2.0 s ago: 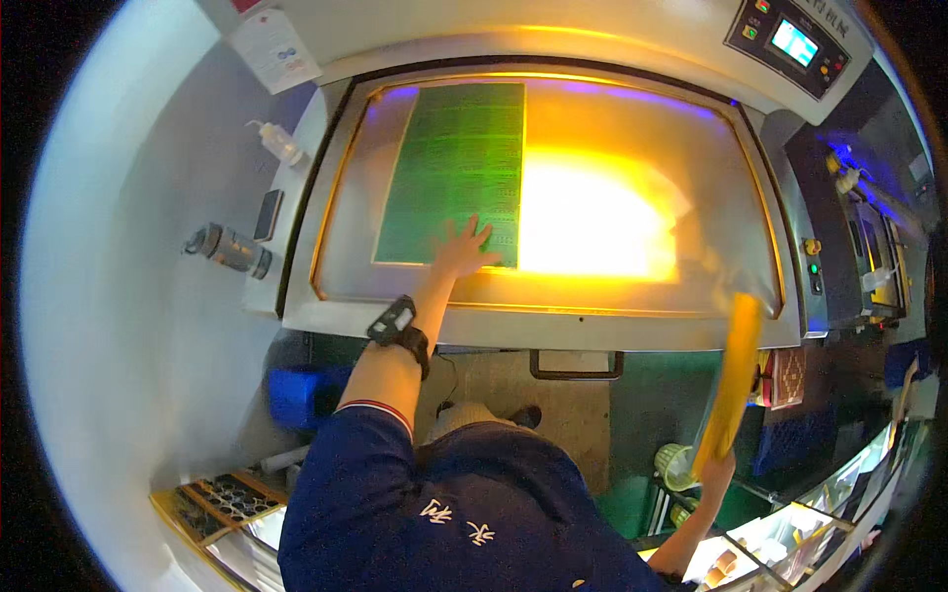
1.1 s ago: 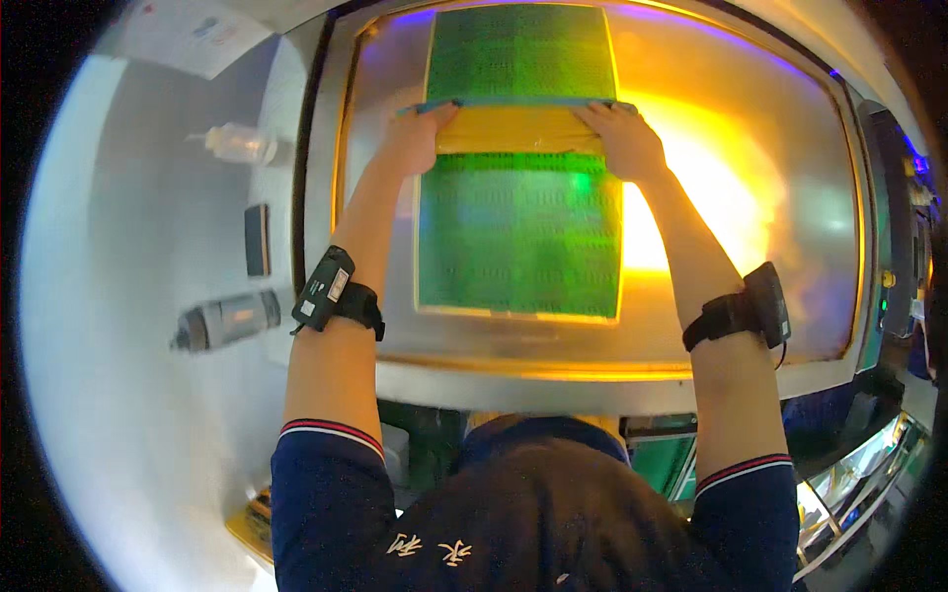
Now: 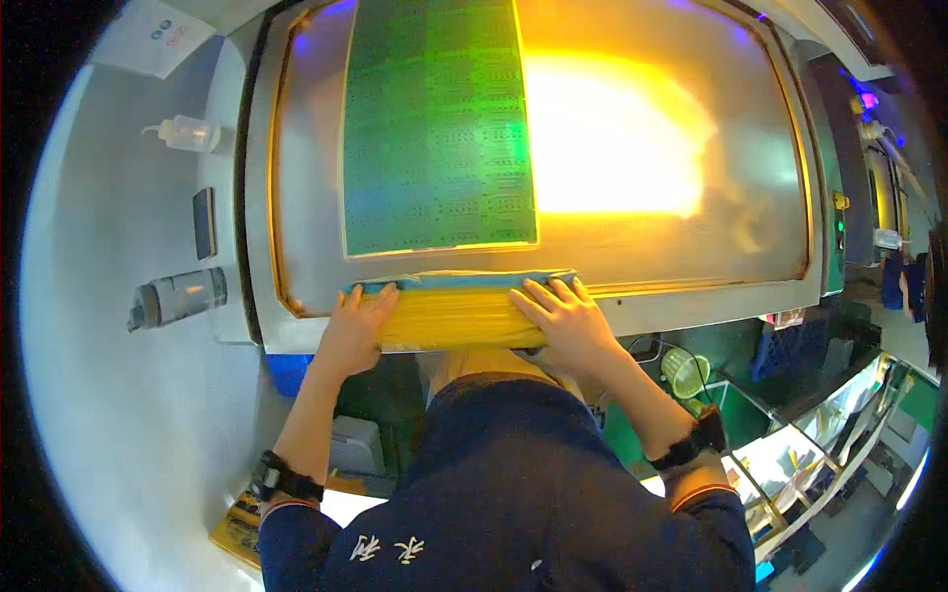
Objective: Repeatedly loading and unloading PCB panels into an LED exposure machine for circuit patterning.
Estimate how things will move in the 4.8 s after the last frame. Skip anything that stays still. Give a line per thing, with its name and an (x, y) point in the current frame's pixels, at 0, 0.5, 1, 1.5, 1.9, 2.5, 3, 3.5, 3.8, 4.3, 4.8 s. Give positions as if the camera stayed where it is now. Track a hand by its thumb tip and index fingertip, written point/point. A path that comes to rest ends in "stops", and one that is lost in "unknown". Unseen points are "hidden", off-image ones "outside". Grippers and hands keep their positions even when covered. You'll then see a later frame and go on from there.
yellow squeegee with blue edge: (459, 312) (484, 106) outside (507, 261) (573, 264) (597, 247) (471, 193) (547, 36) (566, 238) (546, 212) (619, 250)
left hand: (371, 346)/(396, 300) (396, 135)/(418, 98) (402, 9)/outside (435, 273)/(456, 233) (479, 320)/(498, 268) (500, 311)/(513, 254) (367, 226)/(381, 181) (471, 68)/(480, 49) (452, 239)/(474, 209) (449, 253)/(461, 204) (516, 342)/(506, 306)
right hand: (536, 341)/(519, 292) (571, 123)/(537, 94) (551, 7)/outside (590, 265)/(570, 234) (771, 215)/(773, 204) (808, 226)/(823, 227) (657, 390)/(684, 379) (646, 364)/(684, 344) (643, 306)/(679, 264) (617, 228)/(605, 194) (670, 265)/(659, 246)

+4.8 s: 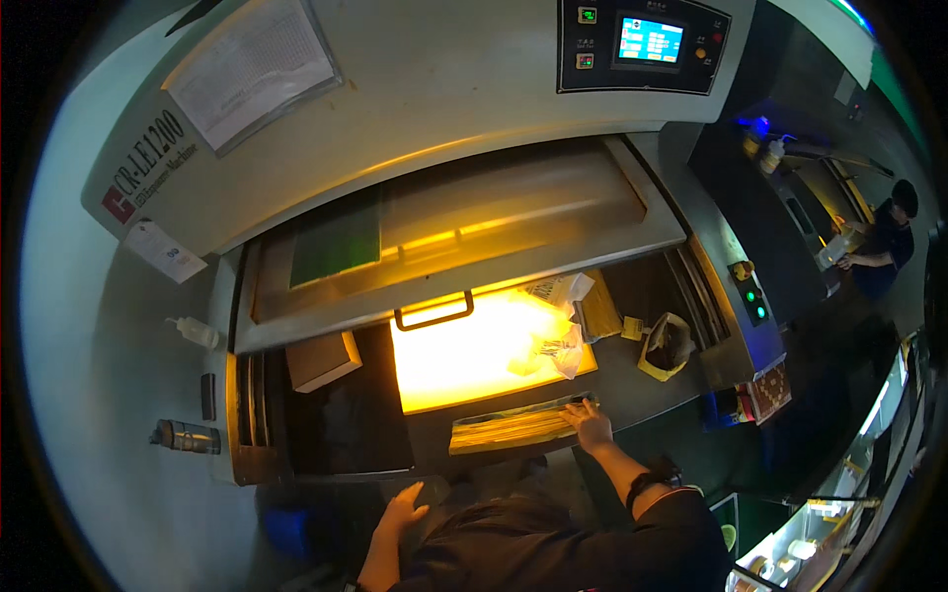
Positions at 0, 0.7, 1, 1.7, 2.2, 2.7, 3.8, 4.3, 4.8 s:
long green PCB panel: hidden (356, 277) (361, 301) (252, 393) (252, 393) (344, 404) outside outside hidden
lower exposure tray with clear lid and handle: hidden (436, 286) (429, 299) (339, 354) (226, 413) (171, 423) (370, 398) stops
left hand: (429, 509)/(421, 481) (374, 514)/(371, 496) (340, 516)/(338, 498) (248, 476)/(245, 435) (170, 433)/(182, 395) (135, 402)/(153, 363) (373, 485)/(383, 466) (426, 564)/(449, 556) (431, 589)/(456, 586)
right hand: (577, 427)/(562, 413) (454, 404)/(454, 375) (463, 455)/(480, 439) (380, 492)/(393, 489) (443, 432)/(445, 402) (452, 399)/(487, 386) outside outside outside

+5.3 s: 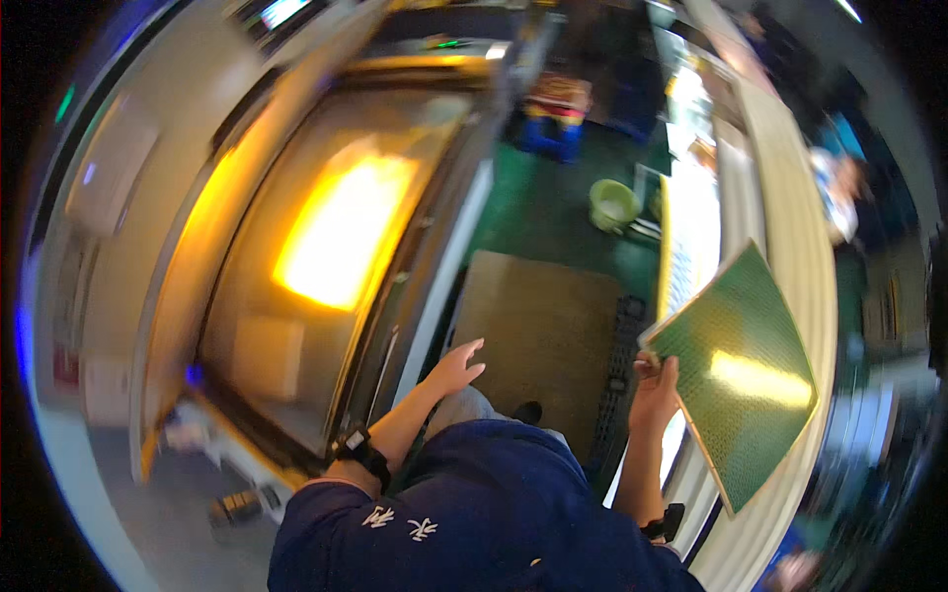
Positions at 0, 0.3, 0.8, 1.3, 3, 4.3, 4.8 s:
yellow squeegee with blue edge: hidden hidden hidden hidden hidden (498, 207) (475, 268)
squarish green PCB panel: (736, 370) (405, 243) (292, 310) (284, 316) (268, 312) stops
lower exposure tray with clear lid and handle: (215, 192) (215, 192) (215, 192) (231, 210) (339, 278) stops
left hand: (483, 367)/(481, 339) (369, 356)/(343, 346) (351, 345)/(329, 335) (325, 345)/(304, 339) (357, 330)/(335, 319) (387, 295)/(331, 319) (400, 283)/(369, 287)
right hand: (667, 359)/(657, 345) (457, 313)/(459, 309) (356, 282)/(360, 260) (272, 132)/(259, 112) (501, 272)/(503, 248) (480, 230)/(468, 223) (501, 208)/(483, 219)

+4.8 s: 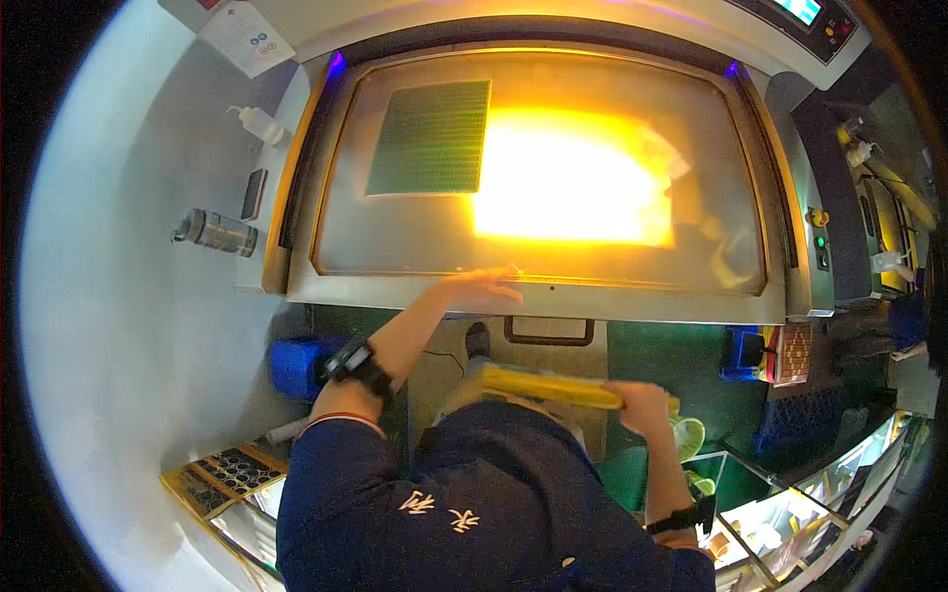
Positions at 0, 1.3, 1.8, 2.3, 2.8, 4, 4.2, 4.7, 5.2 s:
yellow squeegee with blue edge: (551, 389) (454, 97) (457, 271) (497, 87) (459, 291) hidden hidden hidden hidden
left hand: (514, 312)/(507, 263) (401, 92)/(415, 81) (400, 230)/(422, 204) (445, 80)/(460, 64) (394, 273)/(417, 248) (511, 356)/(503, 353) (515, 334)/(500, 327) (506, 342)/(485, 320) (507, 358)/(464, 326)
right hand: (624, 405)/(609, 386) (498, 87)/(479, 70) (512, 231)/(496, 208) (540, 77)/(521, 65) (511, 279)/(490, 253) (689, 431)/(688, 415) (706, 420)/(702, 413) (809, 294)/(820, 289) (800, 274)/(828, 271)

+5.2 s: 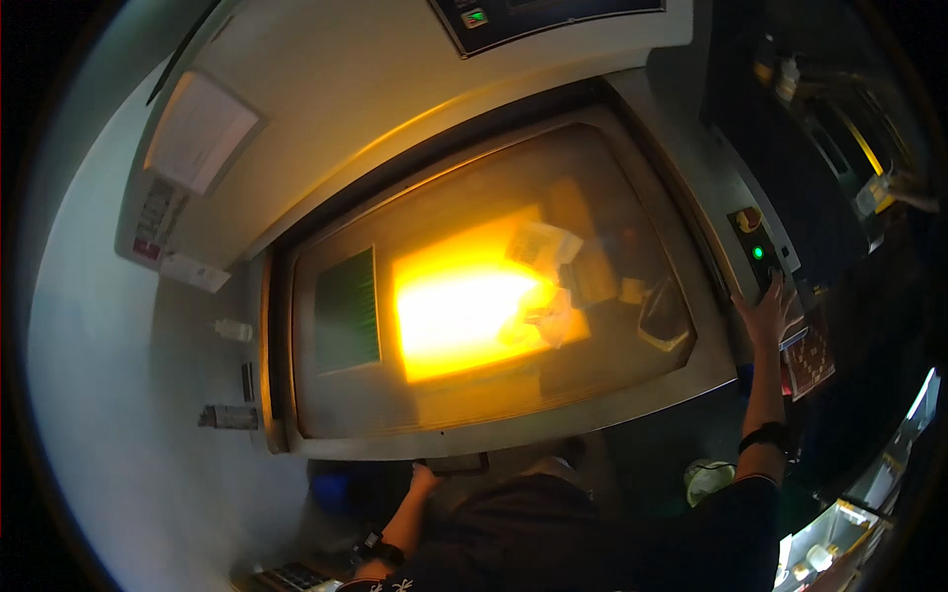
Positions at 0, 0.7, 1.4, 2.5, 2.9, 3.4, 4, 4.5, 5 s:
long green PCB panel: hidden hidden hidden hidden (290, 253) (309, 281) (327, 325) (327, 325) (353, 363)
upper exposure tray with clear lid and handle: hidden hidden hidden (337, 236) (337, 236) (365, 275) (349, 341) (256, 402) (193, 397)
left hand: (452, 477)/(415, 458) (390, 421)/(384, 408) (387, 377)/(384, 353) (394, 393)/(388, 383) (410, 507)/(408, 496) (385, 500)/(387, 481) (346, 505)/(349, 491) (346, 392)/(325, 379) (327, 385)/(318, 389)
right hand: (739, 296)/(779, 268) (547, 347)/(556, 332) (293, 442)/(302, 424) (338, 513)/(342, 493) (379, 461)/(389, 453) (400, 361)/(402, 341) (436, 458)/(460, 451) (303, 457)/(310, 453) (194, 424)/(213, 423)

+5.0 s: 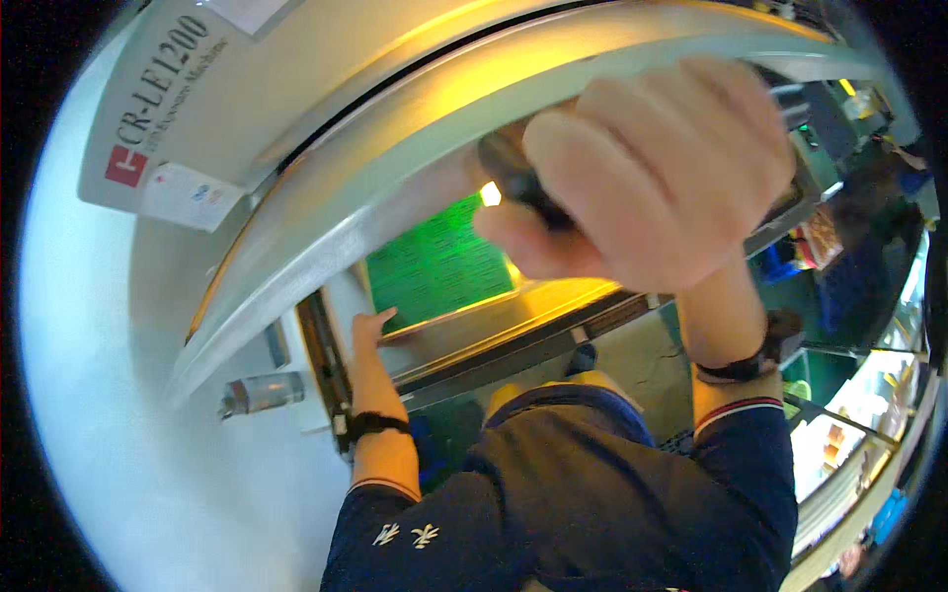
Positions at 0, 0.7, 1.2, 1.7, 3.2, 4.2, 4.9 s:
long green PCB panel: (437, 266) (482, 267) (656, 536) outside outside stops
upper exposure tray with clear lid and handle: (444, 126) (305, 118) stops
left hand: (391, 312)/(372, 325) (421, 353)/(427, 336) (468, 370)/(479, 363) (532, 469)/(541, 462) (489, 407)/(488, 400) (488, 381)/(495, 375) (481, 378)/(488, 373)
right hand: (470, 191)/(583, 156) (585, 313)/(576, 320) (599, 553)/(600, 542) (564, 584)/(562, 573) (473, 472)/(473, 459) (483, 509)/(479, 511) (494, 509)/(486, 510)

